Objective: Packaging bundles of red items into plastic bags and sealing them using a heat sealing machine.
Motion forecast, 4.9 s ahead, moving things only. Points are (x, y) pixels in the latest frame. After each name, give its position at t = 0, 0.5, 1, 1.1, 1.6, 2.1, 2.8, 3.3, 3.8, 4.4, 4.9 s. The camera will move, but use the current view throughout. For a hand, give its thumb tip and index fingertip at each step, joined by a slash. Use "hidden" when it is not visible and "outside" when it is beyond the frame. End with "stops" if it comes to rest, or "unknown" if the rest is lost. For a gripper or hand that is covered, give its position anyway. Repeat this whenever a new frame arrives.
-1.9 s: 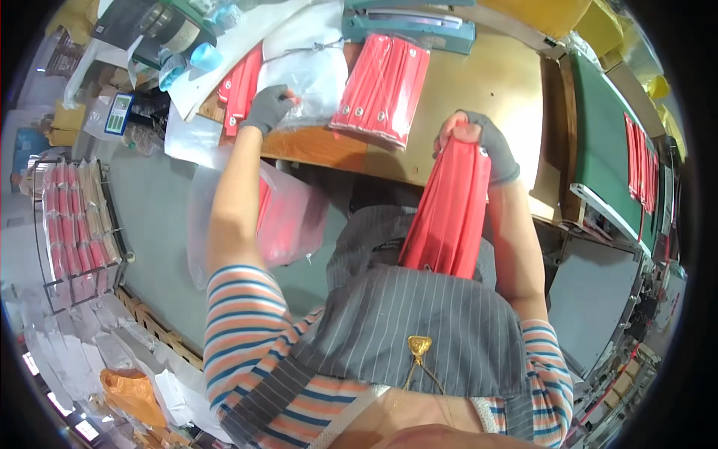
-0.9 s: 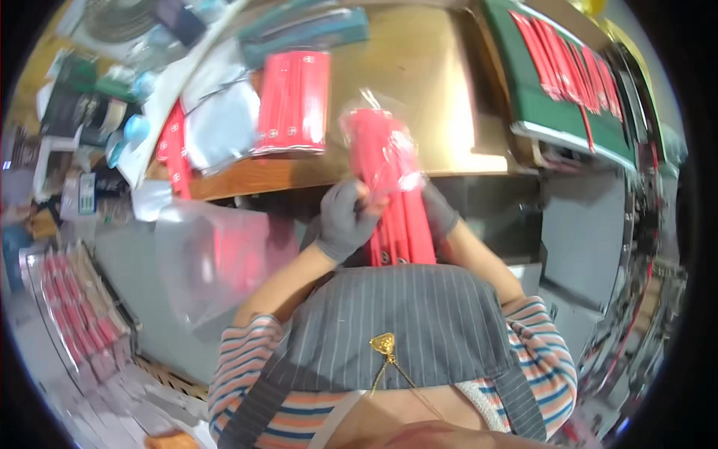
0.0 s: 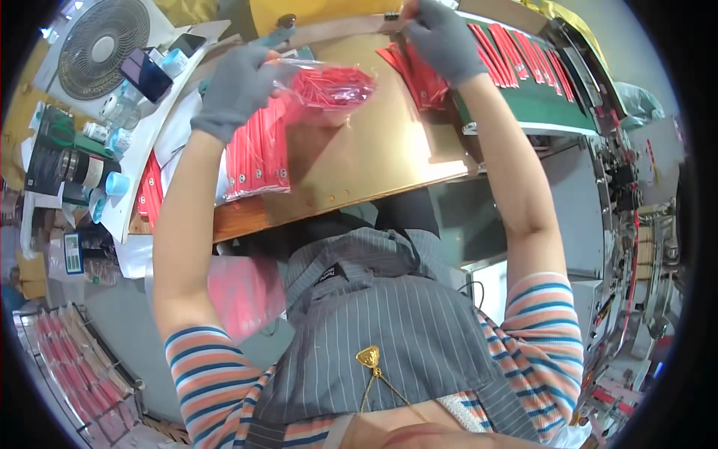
bundle of red chopstick sleeves: (328, 92) (288, 107) (298, 141) (304, 142) (277, 126) (278, 129) (267, 195) (144, 326) (215, 310) hidden hidden
small clear plastic bag: (322, 88) (288, 100) (296, 134) (302, 135) (276, 123) (277, 125) (266, 193) (142, 327) (215, 310) hidden hidden
sealed pack of red sleeves: (257, 152) (257, 152) (257, 152) (257, 152) (257, 152) (257, 152) (255, 204) (164, 350) (214, 316) hidden hidden
teal heat sealer: (280, 47) (280, 47) (280, 47) (239, 54) (246, 70) (253, 81) stops
large translucent plastic sack: (241, 294) (241, 294) (241, 294) (241, 294) (241, 294) (241, 294) (241, 294) (241, 294) (206, 314) (200, 293) (200, 293)
bundle of red chopstick sleeves: (417, 76) (417, 76) (417, 76) (417, 76) (417, 76) (417, 76) (417, 76) (417, 76) (417, 76) (417, 76) (400, 70)
left hand: (277, 62)/(281, 61) (244, 53)/(263, 47) (292, 127)/(289, 123) (289, 126)/(287, 127) (262, 111)/(263, 115) (260, 114)/(260, 120) (244, 191)/(241, 182) (206, 366)/(204, 370) (191, 373)/(201, 374) (323, 165)/(322, 170) (360, 71)/(341, 73)
right hand: (400, 28)/(402, 22) (326, 87)/(348, 79) (289, 43)/(308, 42) (286, 17)/(303, 20) (289, 39)/(299, 39) (287, 46)/(299, 41) (280, 202)/(271, 188) (175, 321)/(148, 310) (206, 311)/(188, 300) (449, 148)/(453, 140) (509, 57)/(520, 64)

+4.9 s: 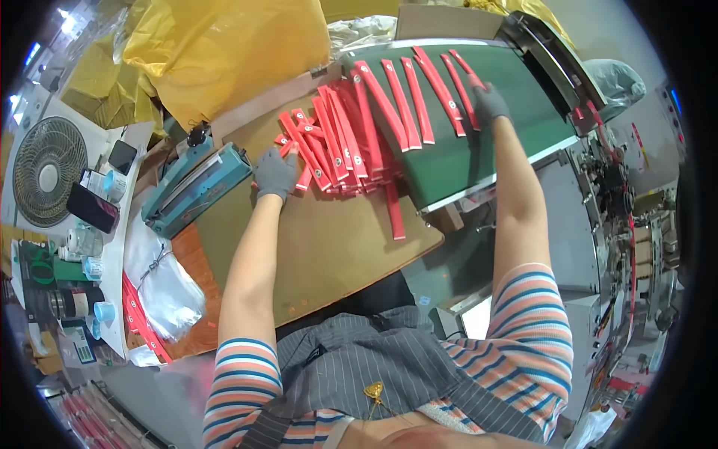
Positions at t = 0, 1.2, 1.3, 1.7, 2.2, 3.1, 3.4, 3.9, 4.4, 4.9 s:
bundle of red chopstick sleeves: (337, 140) (285, 276) (265, 269) (229, 260) (276, 335) (298, 357) (323, 360) (307, 331) (251, 231) (207, 293)
small clear plastic bag: hidden hidden hidden hidden hidden (202, 317) (254, 291) (285, 310) (250, 223) (207, 285)
left hand: (296, 148)/(279, 151) (283, 264)/(288, 263) (268, 260)/(272, 253) (260, 286)/(233, 234) (247, 314)/(265, 278) (180, 297)/(175, 286) (258, 293)/(256, 295) (288, 337)/(281, 344) (190, 210)/(194, 200) (172, 256)/(186, 240)
right hand: (463, 82)/(477, 83) (286, 261)/(290, 259) (270, 256)/(271, 249) (248, 286)/(221, 203) (236, 293)/(232, 295) (247, 294)/(227, 284) (245, 284)/(236, 281) (310, 307)/(316, 295) (295, 163)/(296, 152) (229, 221)/(230, 177)

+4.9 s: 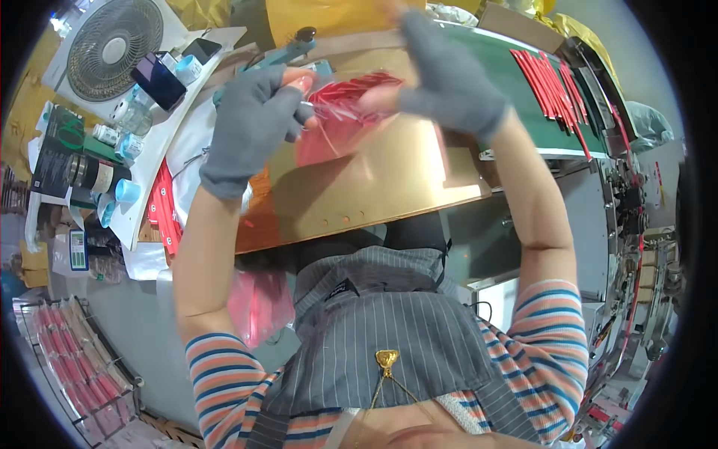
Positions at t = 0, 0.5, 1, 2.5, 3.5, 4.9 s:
teal heat sealer: (286, 65) (286, 65) (262, 80) (275, 85) stops
bundle of red chopstick sleeves: (342, 110) (320, 147) (292, 139) (270, 161) stops
small clear plastic bag: (340, 108) (318, 139) (291, 136) (270, 161) stops
few faulty red sleeves with chopsticks: hidden hidden hidden (369, 172) (304, 194) (339, 158)
left hand: (301, 84)/(312, 82) (310, 127)/(308, 120) (277, 125)/(277, 126) (387, 164)/(404, 178) (301, 204)/(313, 212) (326, 201)/(339, 213)
right hand: (377, 69)/(390, 41) (310, 48)/(318, 45) (306, 50)/(316, 52) (472, 198)/(468, 184) (404, 155)/(401, 138) (360, 169)/(364, 189)

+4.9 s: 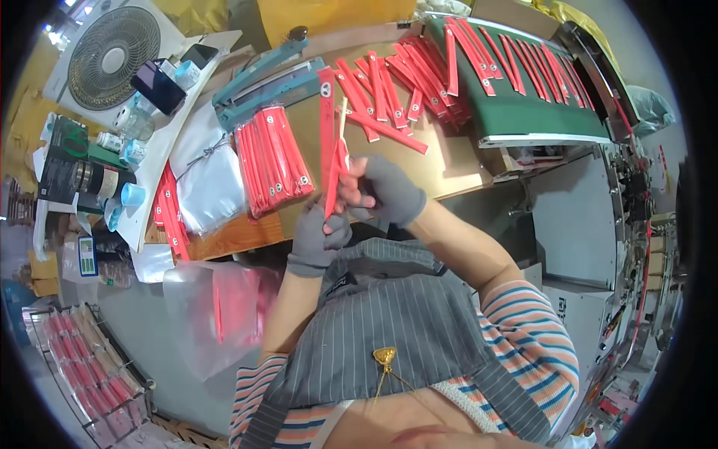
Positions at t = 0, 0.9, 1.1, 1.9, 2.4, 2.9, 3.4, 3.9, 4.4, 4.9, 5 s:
few faulty red sleeves with chopsticks: (332, 152) (286, 149) (321, 129) (385, 193) (418, 156) (389, 115) outside hidden hidden hidden hidden
couple of red chopstick sleeves: (176, 224) (176, 224) (176, 224) (176, 224) (176, 224) (176, 224) (170, 220) (165, 216) (165, 214) (302, 133) (335, 115)
left hand: (323, 195)/(335, 207) (289, 185)/(309, 197) (320, 178)/(337, 194) (378, 205)/(378, 238) (411, 179)/(408, 184) (387, 123)/(378, 116) outside (179, 226)/(169, 225) (175, 217)/(168, 215) (305, 151)/(317, 154) (345, 132)/(339, 134)
right hand: (352, 161)/(358, 181) (425, 95)/(434, 82) (373, 204)/(363, 172) (403, 166)/(394, 177) (629, 158)/(622, 152) (608, 252)/(618, 253) (567, 205)/(575, 190) (487, 170)/(480, 145) (464, 172)/(459, 149) (399, 71)/(425, 51) (410, 61)/(437, 51)

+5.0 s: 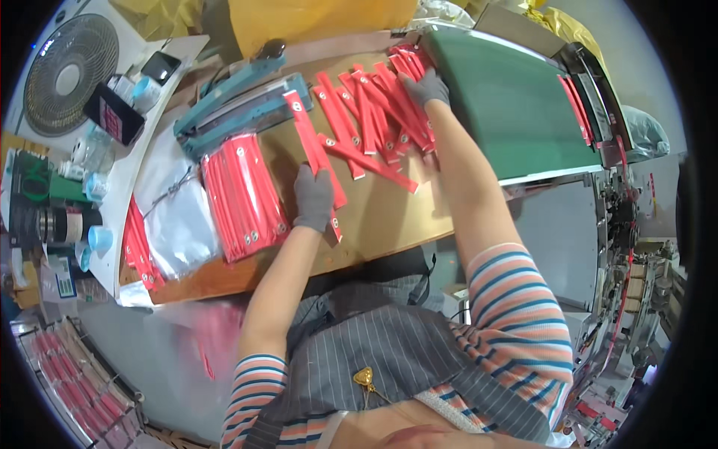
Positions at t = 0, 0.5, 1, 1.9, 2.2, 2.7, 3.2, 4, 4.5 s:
bundle of red chopstick sleeves: (376, 114) (356, 149) (328, 167) (331, 299) (328, 304) (345, 306) (340, 277) (337, 169) (276, 237)
small clear plastic bag: hidden hidden hidden (182, 234) (184, 240) (247, 221) (336, 256) (335, 146) (281, 209)
left hand: (324, 165)/(316, 165) (353, 117)/(350, 122) (355, 234)/(333, 197) (219, 236)/(211, 233) (170, 237)/(174, 236) (220, 212)/(226, 222) (329, 305)/(320, 314) (278, 125)/(281, 118) (248, 188)/(235, 139)
right hand: (398, 78)/(428, 67) (357, 119)/(351, 131) (348, 224)/(330, 159) (302, 229)/(300, 239) (292, 239)/(278, 240) (329, 229)/(290, 214) (340, 277)/(334, 260) (410, 103)/(407, 96) (305, 178)/(332, 171)

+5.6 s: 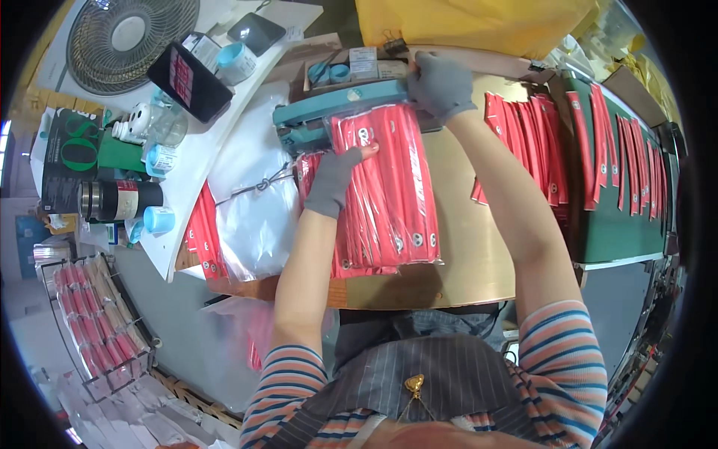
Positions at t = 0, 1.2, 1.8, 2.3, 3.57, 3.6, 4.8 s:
teal heat sealer: (346, 112) (370, 111) stops
large translucent plastic sack: (247, 335) (267, 359) (258, 341) (244, 383) (327, 387) stops
bundle of red chopstick sleeves: (320, 202) (211, 284) (276, 295) (247, 341) hidden hidden hidden
small clear plastic bag: (320, 202) (211, 284) (276, 295) (247, 341) hidden hidden hidden
bundle of red chopstick sleeves: (387, 185) (190, 384) (252, 335) (229, 383) hidden hidden hidden
small clear plastic bag: (386, 182) (190, 386) (252, 334) (229, 384) hidden hidden hidden
bundle of red chopstick sleeves: (525, 146) (525, 146) (525, 146) (525, 146) (525, 146) (525, 146) (477, 210)
left hand: (370, 150)/(371, 148) (219, 384)/(213, 385) (230, 385)/(242, 389) (219, 415)/(229, 416) (344, 259)/(334, 237) (372, 237)/(359, 215) (465, 264)/(462, 197)
right hand: (413, 66)/(420, 69) (213, 394)/(181, 361) (275, 350)/(251, 338) (254, 380)/(245, 371) (607, 137)/(617, 140) (593, 134)/(605, 136) (475, 259)/(477, 181)

